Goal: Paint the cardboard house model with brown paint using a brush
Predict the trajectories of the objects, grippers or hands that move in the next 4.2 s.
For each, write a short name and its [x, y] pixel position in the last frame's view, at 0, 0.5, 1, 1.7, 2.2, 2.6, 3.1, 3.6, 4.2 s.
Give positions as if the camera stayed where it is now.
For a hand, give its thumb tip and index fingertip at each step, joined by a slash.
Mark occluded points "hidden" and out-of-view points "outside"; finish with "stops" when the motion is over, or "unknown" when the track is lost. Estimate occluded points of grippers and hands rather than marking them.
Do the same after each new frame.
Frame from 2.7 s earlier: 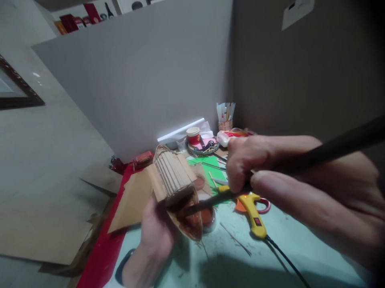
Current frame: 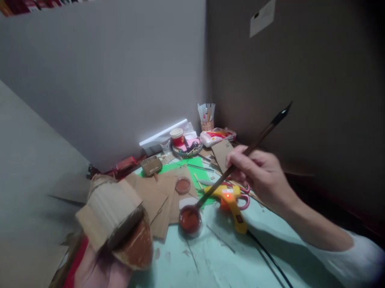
cardboard boat-shaped house model: [117, 220] hidden hidden [124, 220] [134, 224] [142, 227] [153, 231] stops
long dark paintbrush: [244, 157] [226, 168] [218, 171] [218, 172] [212, 178] [228, 163] [222, 187] [220, 189] [233, 185]
right hand: [232, 154]/[232, 169] [206, 180]/[214, 185] [200, 180]/[207, 187] [202, 178]/[210, 183] [200, 180]/[210, 188] [218, 162]/[224, 169] [212, 189]/[212, 196] [207, 193]/[207, 202] [219, 188]/[219, 197]

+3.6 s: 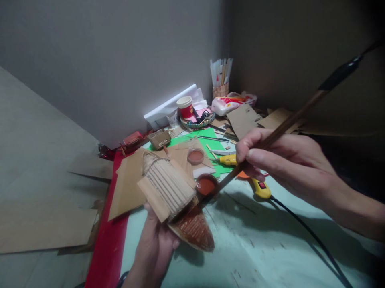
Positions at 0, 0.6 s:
long dark paintbrush: [268, 142] [294, 133]
right hand: [247, 150]/[243, 163] [267, 142]/[264, 154]

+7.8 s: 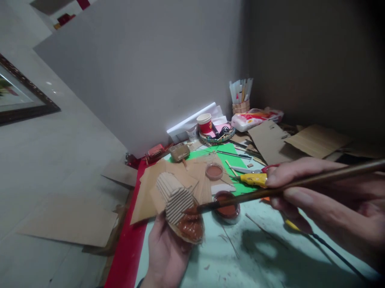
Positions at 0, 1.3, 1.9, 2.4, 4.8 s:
cardboard boat-shaped house model: [179, 206] [185, 210] [186, 212] hidden [185, 212]
long dark paintbrush: [289, 189] [304, 200] [301, 189] hidden hidden
left hand: [172, 206]/[177, 203] [172, 215]/[181, 207] [173, 215]/[181, 205] unknown
right hand: [277, 191]/[276, 184] [273, 200]/[268, 198] [283, 187]/[289, 198] unknown

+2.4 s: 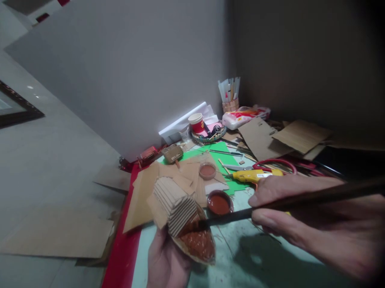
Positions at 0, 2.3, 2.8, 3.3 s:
long dark paintbrush: hidden hidden [292, 193] [282, 213]

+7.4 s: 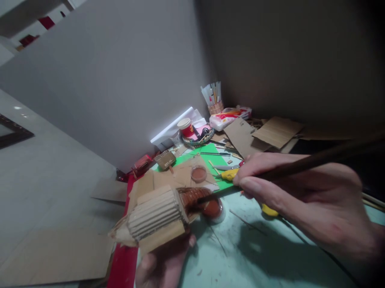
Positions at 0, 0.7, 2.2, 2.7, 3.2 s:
cardboard boat-shaped house model: [161, 218] [161, 209] [147, 213] [154, 217] [154, 219]
long dark paintbrush: [280, 172] [271, 176] [278, 128] [236, 158] [235, 161]
left hand: [144, 249]/[159, 225] [130, 224]/[161, 207] [132, 227]/[138, 204] [134, 226]/[135, 204] [131, 226]/[134, 206]
right hand: [244, 179]/[245, 189] [239, 183]/[237, 191] [237, 152]/[242, 162] [215, 171]/[223, 181] [216, 166]/[229, 180]

